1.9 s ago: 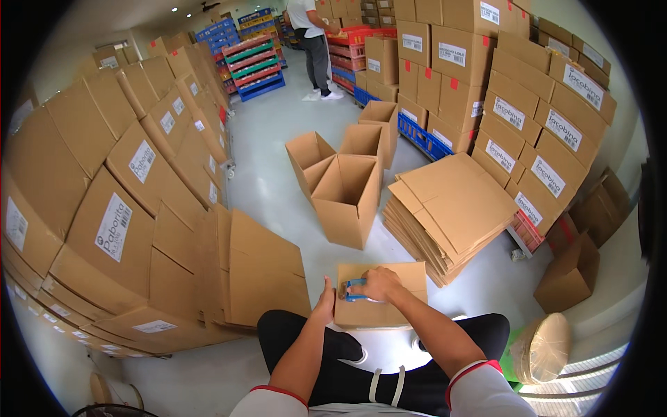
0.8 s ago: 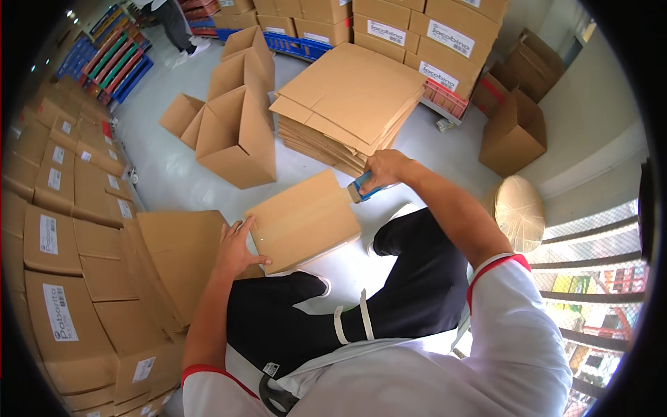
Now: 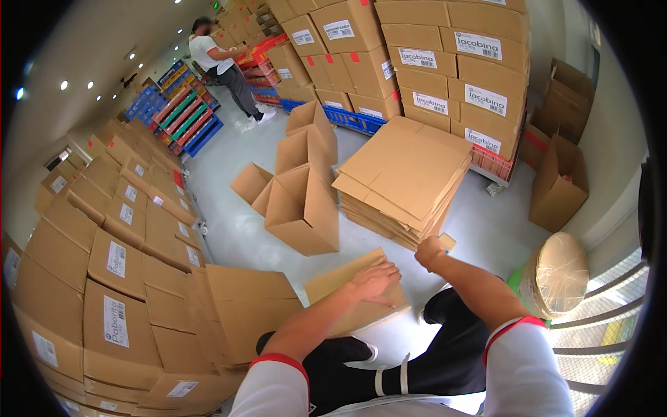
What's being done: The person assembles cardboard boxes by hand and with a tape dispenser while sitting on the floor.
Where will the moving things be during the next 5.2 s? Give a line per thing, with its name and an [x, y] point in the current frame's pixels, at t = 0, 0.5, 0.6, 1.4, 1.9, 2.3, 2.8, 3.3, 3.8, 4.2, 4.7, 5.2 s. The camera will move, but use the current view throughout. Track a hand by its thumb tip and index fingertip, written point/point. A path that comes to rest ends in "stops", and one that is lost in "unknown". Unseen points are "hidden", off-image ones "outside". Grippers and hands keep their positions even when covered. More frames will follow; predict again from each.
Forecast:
blue tape dispenser: [442, 244] [397, 246] [384, 257] [441, 254] [444, 261] [445, 261] [444, 242] [426, 267] [426, 253] [418, 252] [417, 253] [346, 273]
brown cardboard box: [356, 293] [376, 325] [383, 318] [383, 318] [383, 318] [383, 318] [384, 313] [383, 310] [382, 312] [382, 316] [389, 324] [401, 327]
left hand: [393, 301]/[397, 273] [376, 267]/[376, 271] [350, 260]/[371, 263] [326, 264]/[328, 267] [342, 276]/[341, 274] [344, 277]/[342, 274] [347, 272]/[346, 271] [349, 275]/[358, 275] [348, 275]/[351, 277] [360, 278]/[362, 279] [357, 288]/[362, 290] [372, 287]/[374, 288]
right hand: [426, 259]/[427, 256] [396, 253]/[405, 237] [382, 263]/[383, 244] [438, 263]/[442, 244] [442, 267]/[451, 247] [443, 268]/[452, 247] [434, 246]/[453, 242] [412, 265]/[437, 263] [407, 271]/[412, 260] [400, 274]/[405, 271] [408, 248]/[420, 237] [343, 265]/[348, 268]

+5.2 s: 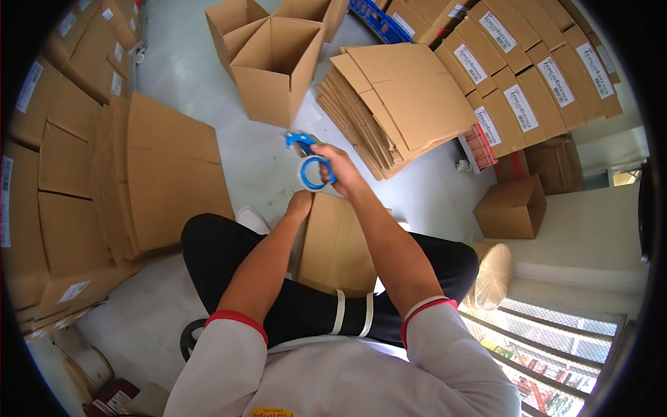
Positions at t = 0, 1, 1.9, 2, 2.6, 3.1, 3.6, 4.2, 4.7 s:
blue tape dispenser: [311, 162] [425, 154] [443, 156] [437, 155] [449, 158] [450, 160] [447, 158] [444, 158] [445, 146]
brown cardboard box: [339, 245] [332, 241] [342, 217] [341, 214] [496, 261] [496, 261] [496, 261] [496, 261] [329, 212]
left hand: [316, 186]/[313, 187] [352, 241]/[364, 229] [320, 205]/[296, 219] [320, 200]/[298, 209] [503, 274]/[501, 272] [556, 405]/[561, 399] outside/[564, 408] [527, 380]/[528, 375] [347, 179]/[348, 152]
right hand: [313, 150]/[313, 156] [421, 160]/[429, 146] [439, 163]/[443, 149] [432, 163]/[439, 148] [441, 161]/[447, 148] [446, 165]/[452, 151] [440, 168]/[449, 150] [446, 164]/[453, 152] [462, 149]/[444, 148]

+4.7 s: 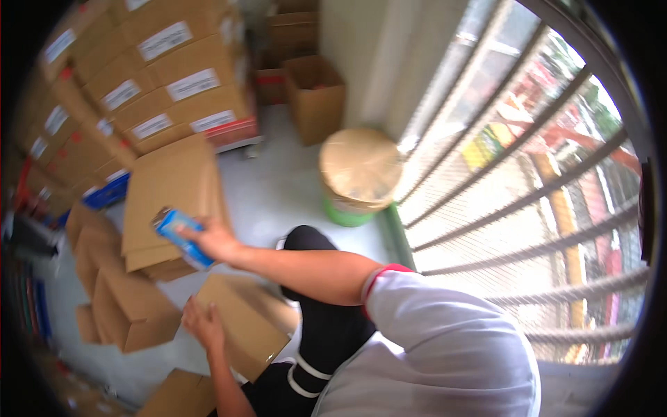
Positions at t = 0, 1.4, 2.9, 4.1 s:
blue tape dispenser: [182, 234] [227, 259] [248, 259] [249, 252]
brown cardboard box: [245, 321] [236, 346] [236, 346] [242, 340]
left hand: [216, 303]/[195, 293] [177, 337]/[182, 334] [206, 322]/[212, 322] [205, 325]/[205, 321]
right hand: [183, 222]/[191, 224] [227, 271]/[223, 245] [253, 263]/[256, 246] [246, 269]/[243, 257]

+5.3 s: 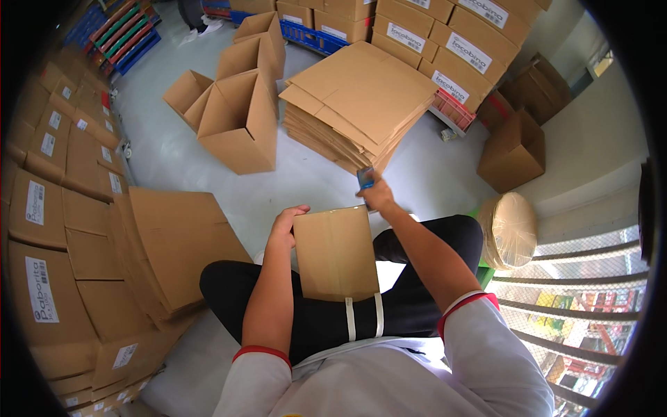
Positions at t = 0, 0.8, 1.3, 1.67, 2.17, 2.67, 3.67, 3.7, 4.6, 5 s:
blue tape dispenser: [367, 183] [278, 203] [390, 182] [390, 176] [384, 164] [382, 155] [388, 150] [389, 151] [358, 165] [358, 164]
brown cardboard box: [336, 254] [343, 261] [340, 255] [330, 214] [307, 174] [326, 191] [295, 170] [294, 167] [218, 103] [211, 105]
brown cardboard box: [182, 243] [182, 243] [182, 243] [182, 243] [182, 243] [182, 243] [182, 243] [182, 243] [182, 243] [193, 231]
left hand: [301, 208]/[307, 206] [306, 211]/[314, 214] [303, 213]/[316, 215] [284, 191]/[293, 191] [312, 200]/[293, 188] [331, 243]/[321, 240] [313, 189]/[307, 190] [311, 184]/[306, 185] [223, 140]/[217, 122] [172, 234]/[150, 217]
right hand: [356, 190]/[366, 176] [288, 213]/[289, 188] [381, 182]/[391, 180] [392, 169]/[392, 171] [386, 165]/[386, 167] [379, 157]/[382, 158] [386, 152]/[389, 152] [386, 154]/[390, 152] [355, 178]/[360, 164] [355, 180]/[361, 161]

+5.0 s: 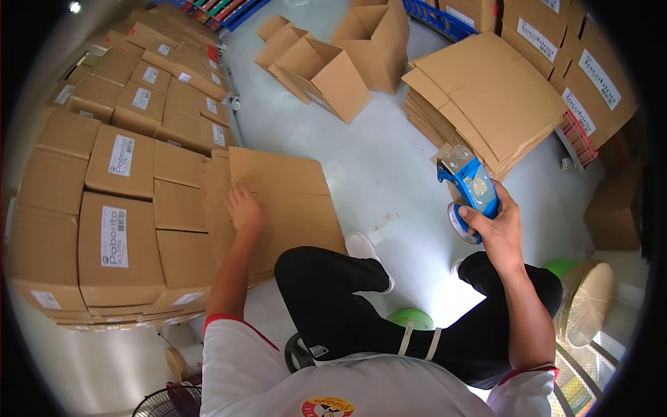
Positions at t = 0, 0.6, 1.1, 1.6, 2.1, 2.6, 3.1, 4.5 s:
blue tape dispenser: [469, 190] [500, 182] [484, 203] [422, 231] [440, 215] [421, 225] [486, 186] [455, 195]
brown cardboard box: [283, 206] [290, 188] [312, 184] [372, 196] [369, 207] [367, 214] [417, 220] [400, 240]
left hand: [263, 202]/[243, 182] [263, 193]/[259, 189] [307, 180]/[292, 178] [383, 192]/[361, 183] [362, 187]/[342, 178] [353, 208]/[336, 180] [375, 260]/[374, 223] [417, 256]/[403, 192]
right hand: [461, 210]/[472, 186] [497, 190]/[499, 173] [474, 204]/[469, 189] [393, 274]/[405, 229] [413, 233]/[423, 214] [414, 258]/[407, 230] [460, 214]/[467, 181] [434, 210]/[441, 197]

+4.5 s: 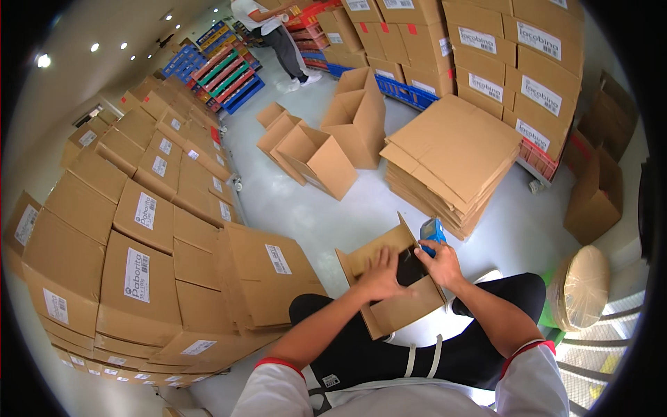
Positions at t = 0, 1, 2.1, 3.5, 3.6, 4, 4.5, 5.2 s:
blue tape dispenser: [432, 236] [438, 247] [479, 230] [468, 231] [468, 230] [466, 227] [464, 210] [425, 243]
brown cardboard box: [392, 279] [402, 279] [403, 257] stops
left hand: [409, 293]/[391, 244] [371, 243]/[352, 241] [372, 249]/[354, 242] [371, 251]/[355, 242] [372, 252]/[355, 243] [378, 254]/[354, 246] [376, 255]/[354, 245] [369, 252]/[352, 244]
right hand: [416, 250]/[422, 241] [403, 281]/[424, 257] [461, 237]/[458, 229] [449, 240]/[453, 228] [449, 240]/[454, 230] [448, 241]/[454, 230] [459, 217]/[471, 199] [419, 243]/[431, 236]

